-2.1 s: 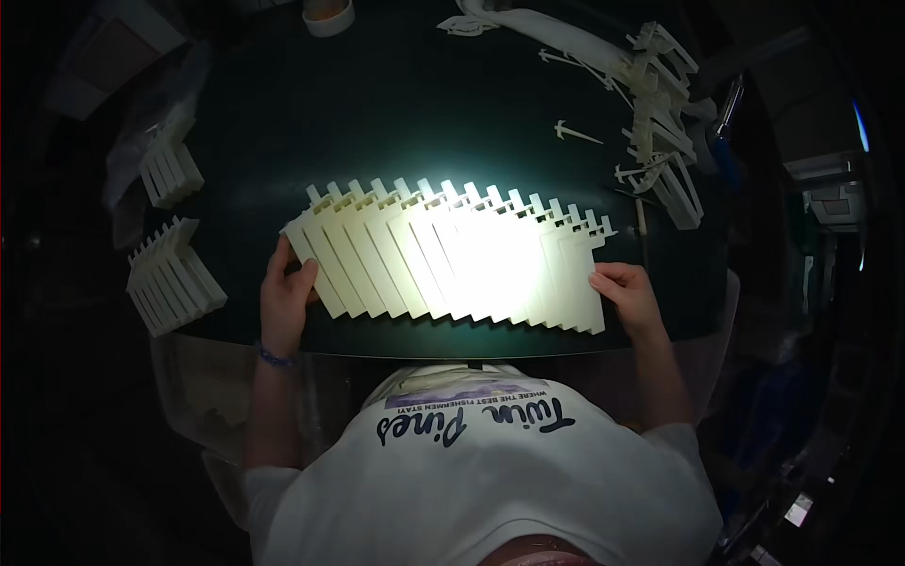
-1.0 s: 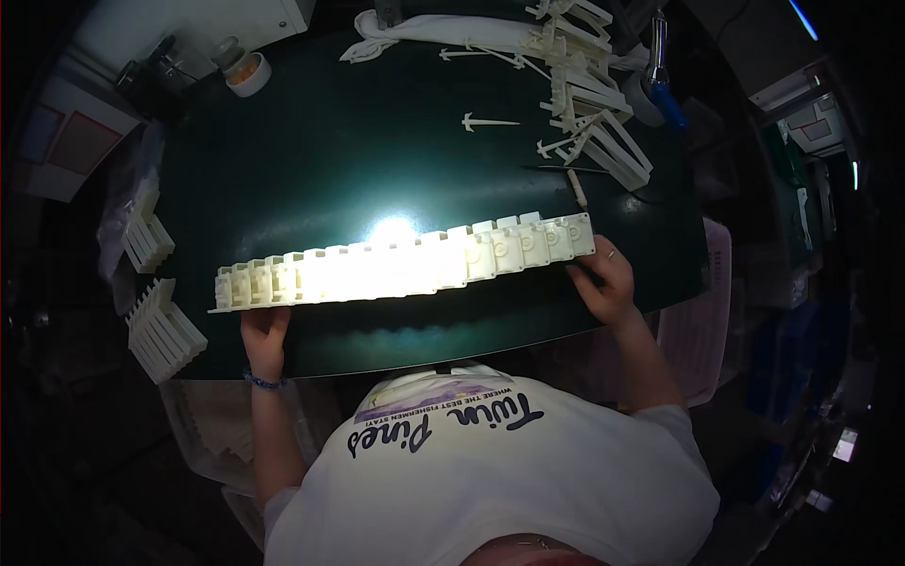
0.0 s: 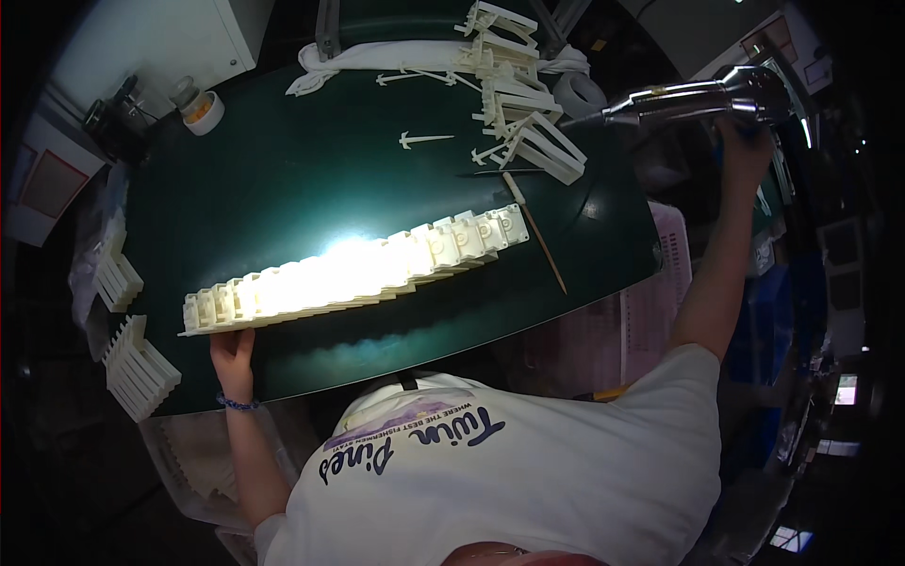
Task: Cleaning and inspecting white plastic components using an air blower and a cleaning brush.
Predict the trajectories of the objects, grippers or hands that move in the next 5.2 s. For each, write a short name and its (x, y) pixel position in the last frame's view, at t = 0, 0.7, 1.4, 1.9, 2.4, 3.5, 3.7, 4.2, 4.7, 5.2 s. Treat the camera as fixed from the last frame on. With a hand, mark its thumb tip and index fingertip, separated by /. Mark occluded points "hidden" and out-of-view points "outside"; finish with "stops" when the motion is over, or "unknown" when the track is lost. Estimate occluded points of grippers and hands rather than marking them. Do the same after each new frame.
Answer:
chrome grease gun with blue handle: (707, 99) (686, 178) (689, 177) (676, 162) (678, 174) (672, 163) (671, 166) (661, 172) (652, 152) (658, 160)
right hand: (715, 111)/(725, 101) (696, 189)/(722, 182) (697, 187)/(727, 166) (690, 172)/(722, 154) (693, 182)/(724, 157) (689, 163)/(720, 143) (687, 166)/(717, 144) (678, 168)/(705, 145) (667, 152)/(699, 127) (681, 158)/(709, 132)

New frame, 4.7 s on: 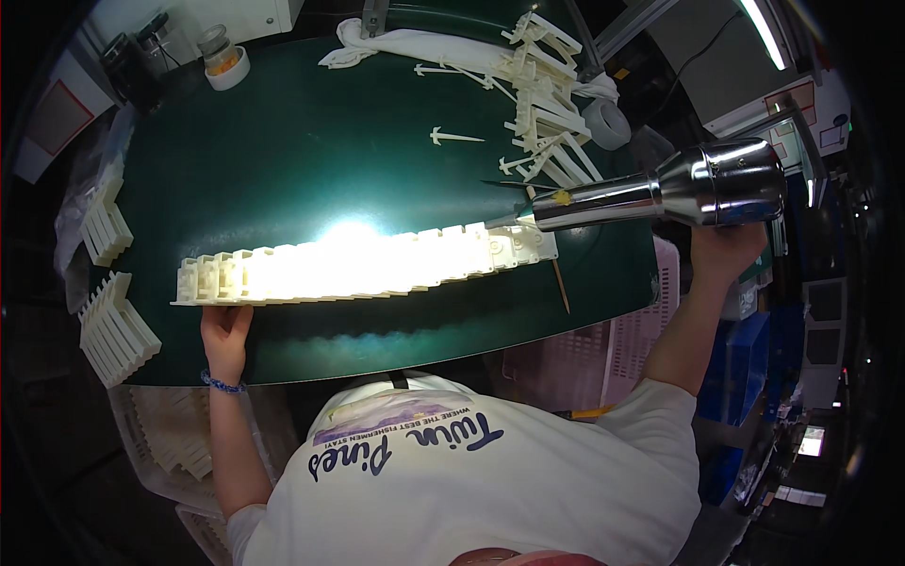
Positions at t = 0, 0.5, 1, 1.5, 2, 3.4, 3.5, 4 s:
right hand: (691, 195)/(724, 177) (703, 202)/(732, 184) (696, 202)/(721, 181) (689, 184)/(714, 169) (694, 192)/(720, 175) (757, 211)/(739, 166) (758, 212)/(740, 166) (763, 217)/(744, 169)

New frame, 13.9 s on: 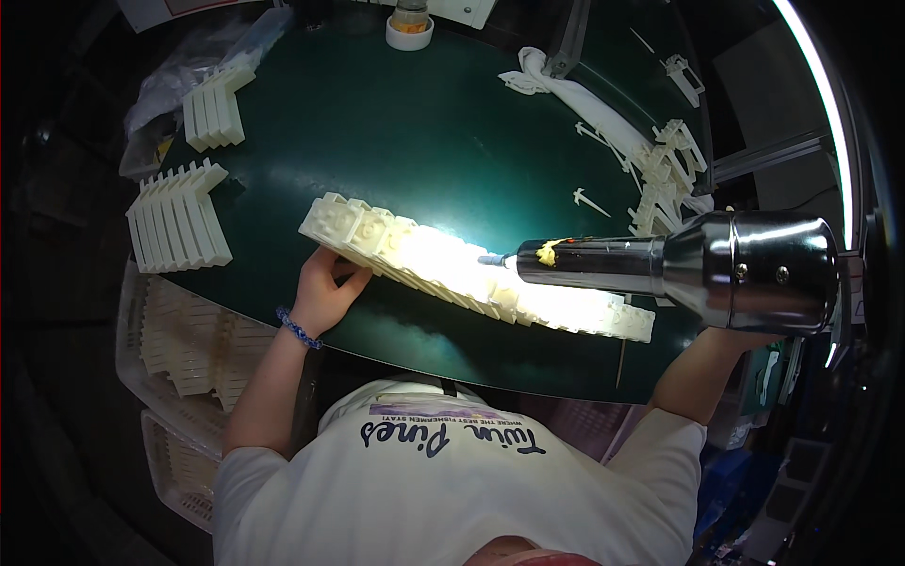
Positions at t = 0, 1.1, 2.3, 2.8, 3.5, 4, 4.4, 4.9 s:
chrome grease gun with blue handle: (690, 269) (713, 258) (695, 256) (692, 253) (687, 244) (682, 236) (680, 243) (687, 244)
right hand: (812, 297)/(809, 255) (806, 303)/(800, 252) (752, 273)/(801, 249) (732, 243)/(794, 256) (712, 250)/(776, 250) (684, 244)/(770, 238) (698, 231)/(782, 229) (726, 218)/(790, 214)

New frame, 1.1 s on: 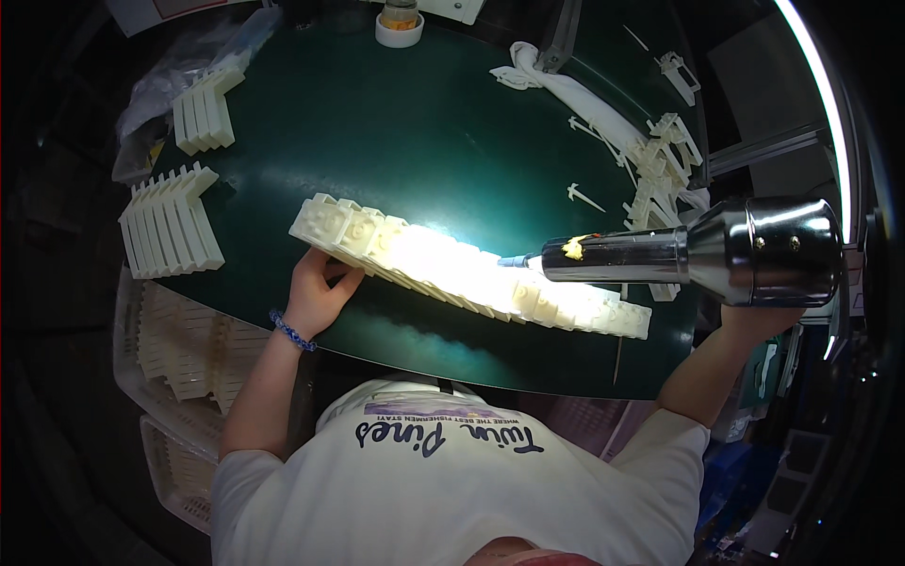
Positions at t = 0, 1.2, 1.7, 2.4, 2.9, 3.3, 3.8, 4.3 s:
chrome grease gun with blue handle: (710, 253) (692, 252) (689, 249) (683, 240) (678, 232) (676, 239) (683, 239) (697, 244)
right hand: (804, 298)/(798, 247) (750, 269)/(799, 244) (729, 238)/(793, 251) (708, 245)/(774, 245) (680, 240)/(768, 233) (695, 227)/(780, 224) (723, 213)/(788, 209) (727, 219)/(786, 232)

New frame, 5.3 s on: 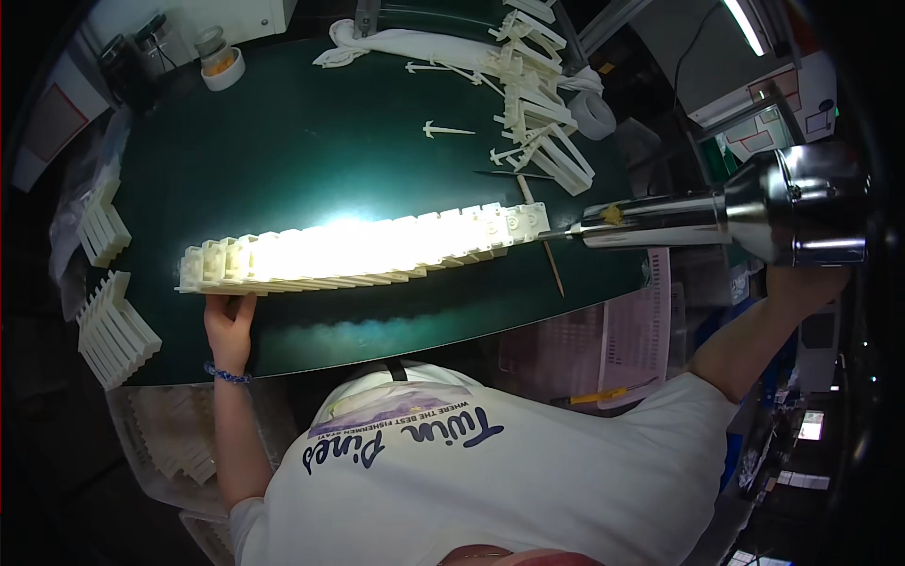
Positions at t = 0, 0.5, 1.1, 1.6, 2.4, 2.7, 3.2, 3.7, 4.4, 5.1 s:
row of nested white plastic parts: (365, 252) (365, 252) (362, 254) (362, 253) (360, 255) (359, 255) (353, 257) (347, 255) (337, 255) (328, 263)
chrome grease gun with blue handle: (747, 212) (701, 194) (682, 188) (666, 186) (639, 175) (616, 173) (565, 165) (491, 142) (422, 110) (379, 89)
left hand: (250, 295)/(226, 266) (249, 295)/(225, 267) (248, 295)/(227, 269) (251, 298)/(230, 270) (254, 297)/(231, 267) (258, 298)/(235, 267) (255, 297)/(240, 273) (263, 294)/(246, 269) stops
right hand: (788, 209)/(819, 209) (761, 202)/(784, 184) (751, 180)/(766, 156) (716, 174)/(741, 162) (694, 159)/(723, 137) (673, 144)/(708, 110) (620, 92)/(667, 31) (523, 48)/outside (414, 0)/outside outside

